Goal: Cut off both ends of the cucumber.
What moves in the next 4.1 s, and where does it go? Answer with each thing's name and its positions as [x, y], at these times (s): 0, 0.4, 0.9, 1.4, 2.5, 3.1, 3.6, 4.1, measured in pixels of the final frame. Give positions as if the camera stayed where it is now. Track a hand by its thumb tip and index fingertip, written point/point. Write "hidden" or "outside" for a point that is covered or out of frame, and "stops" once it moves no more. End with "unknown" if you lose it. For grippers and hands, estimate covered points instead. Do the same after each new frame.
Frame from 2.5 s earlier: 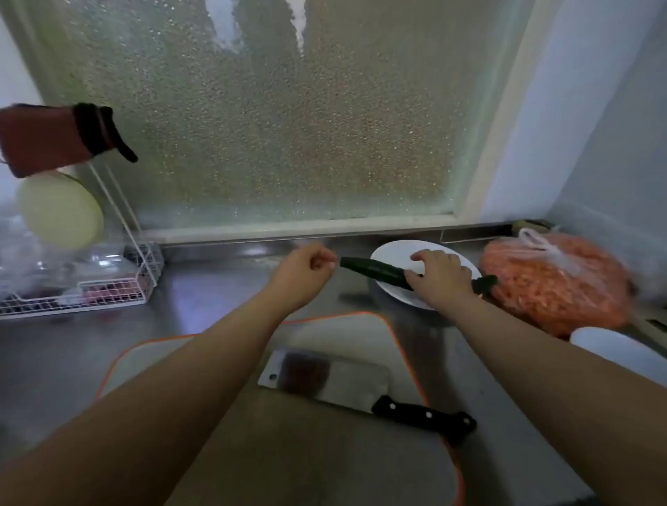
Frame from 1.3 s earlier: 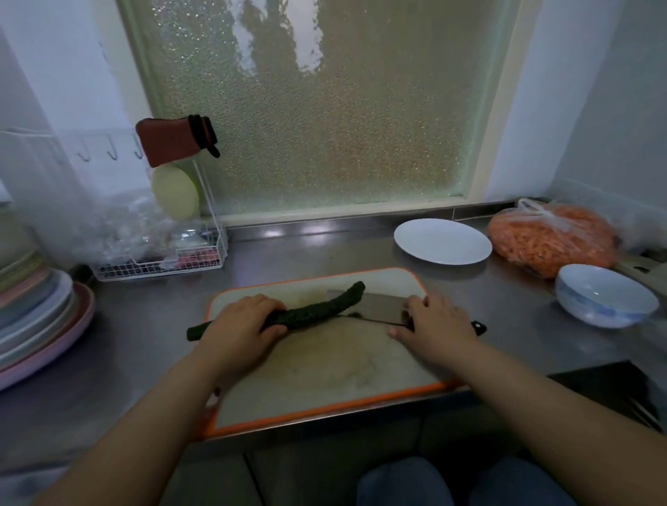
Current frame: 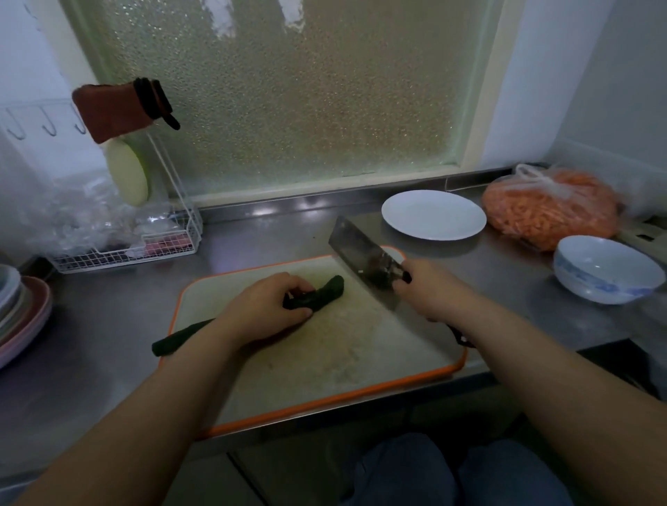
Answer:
long green cucumber: [255, 315] [259, 316] [257, 316] [258, 316] [284, 301] [286, 301] [285, 300] [268, 303]
cleaver with black handle: [377, 263] [366, 272] [377, 276] [411, 237] [382, 261] [374, 272] [415, 243] [373, 257]
left hand: [311, 307]/[315, 288] [319, 308]/[322, 290] [319, 309]/[321, 289] [320, 306]/[316, 285] [290, 310]/[291, 289] [289, 312]/[290, 290] [297, 311]/[295, 285] [271, 315]/[292, 293]
right hand: [395, 281]/[396, 285] [385, 284]/[386, 286] [390, 285]/[396, 288] [417, 243]/[423, 261] [403, 279]/[406, 285] [389, 289]/[392, 292] [422, 249]/[428, 266] [384, 270]/[392, 283]

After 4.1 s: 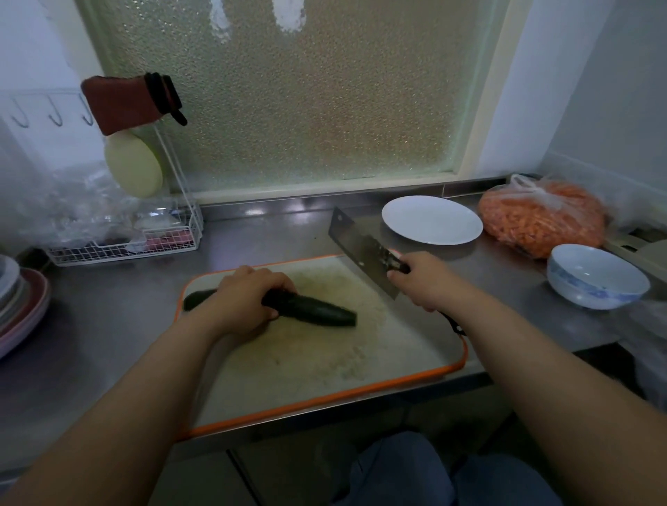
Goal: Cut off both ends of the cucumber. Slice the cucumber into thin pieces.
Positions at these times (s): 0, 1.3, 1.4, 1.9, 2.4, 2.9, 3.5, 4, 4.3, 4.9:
long green cucumber: [273, 300] [251, 319] stops
cleaver with black handle: [377, 259] [347, 278] [347, 278] [348, 272] [349, 273] [358, 270] [349, 274] [357, 275] [351, 274] [343, 283]
left hand: [276, 312]/[297, 291] [334, 290]/[331, 284] [334, 289]/[332, 283] [336, 281]/[335, 282] [335, 281]/[335, 283] [331, 281]/[332, 284] stops
right hand: [389, 271]/[397, 284] [365, 292]/[369, 295] [362, 291]/[367, 295] [366, 287]/[367, 288] [369, 285]/[367, 288] [373, 287]/[375, 289] [373, 290]/[370, 289] [369, 292]/[375, 298] [372, 290]/[370, 292] [366, 296]/[364, 297]

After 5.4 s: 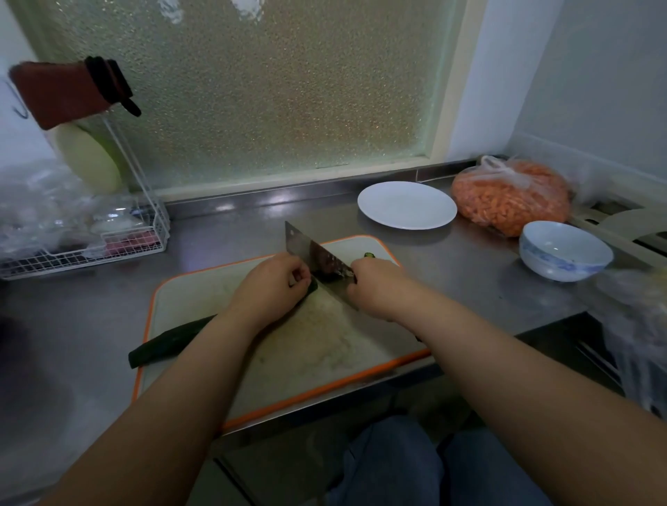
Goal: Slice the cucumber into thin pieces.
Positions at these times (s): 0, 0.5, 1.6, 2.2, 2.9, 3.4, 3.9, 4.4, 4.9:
cleaver with black handle: [329, 266] [323, 269] [323, 271] [331, 277] [321, 270] [326, 279] [320, 271] [316, 276] [316, 270]
right hand: [353, 282]/[352, 286] [353, 284]/[349, 285] [352, 285]/[349, 284] [351, 290]/[351, 293] [353, 289]/[347, 289] [348, 295]/[347, 299] [349, 287]/[347, 286] [344, 296]/[338, 297] [347, 288]/[343, 287]

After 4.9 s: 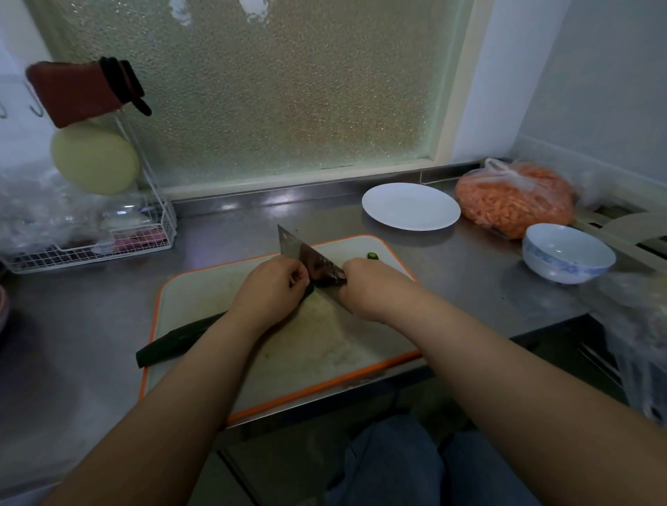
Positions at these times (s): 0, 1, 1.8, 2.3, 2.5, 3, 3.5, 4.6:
right hand: [352, 286]/[347, 285] [353, 289]/[350, 291] [343, 297]/[339, 296] [347, 291]/[343, 289] [347, 289]/[342, 287] [340, 300]/[338, 296] [344, 296]/[344, 290] [348, 300]/[345, 304]

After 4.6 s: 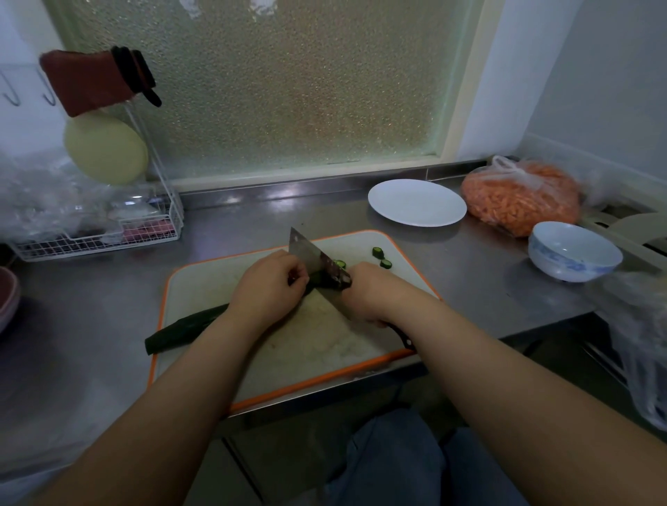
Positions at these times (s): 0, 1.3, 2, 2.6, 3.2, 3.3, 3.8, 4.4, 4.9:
cleaver with black handle: [329, 270] [325, 273] [318, 267] [342, 254] [326, 268] [321, 271] stops
left hand: [304, 275]/[303, 278] [302, 276]/[302, 278] [301, 276]/[302, 279] [313, 291]/[303, 277] [306, 279]/[303, 280] [306, 277]/[302, 278] [303, 276]/[301, 278] stops
right hand: [354, 293]/[351, 297] [351, 292]/[348, 288] [347, 287]/[343, 285] [365, 269]/[358, 277] [356, 288]/[348, 291] [352, 290]/[346, 289] [347, 286]/[344, 284] [345, 297]/[344, 296] [345, 289]/[343, 287]

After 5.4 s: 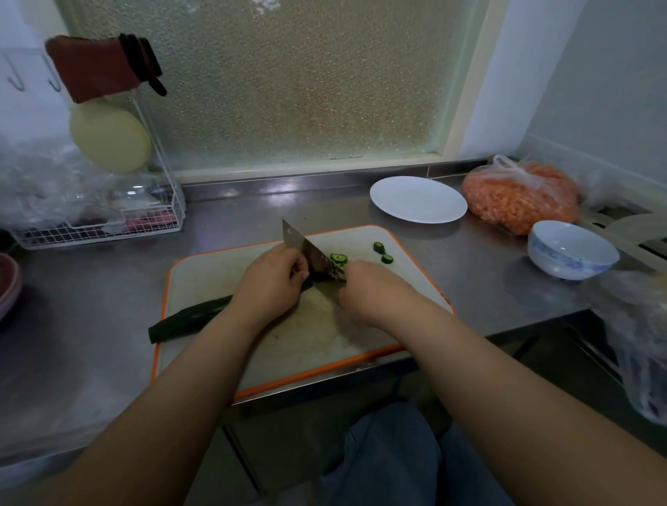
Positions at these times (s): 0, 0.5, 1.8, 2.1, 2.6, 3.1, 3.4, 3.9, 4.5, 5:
right hand: [351, 284]/[348, 284] [342, 286]/[340, 283] [339, 291]/[339, 292] [344, 288]/[341, 289] [343, 282]/[341, 282] [341, 288]/[340, 288] [345, 282]/[341, 281] [338, 296]/[339, 296] [342, 285]/[340, 283] [338, 295]/[339, 294]

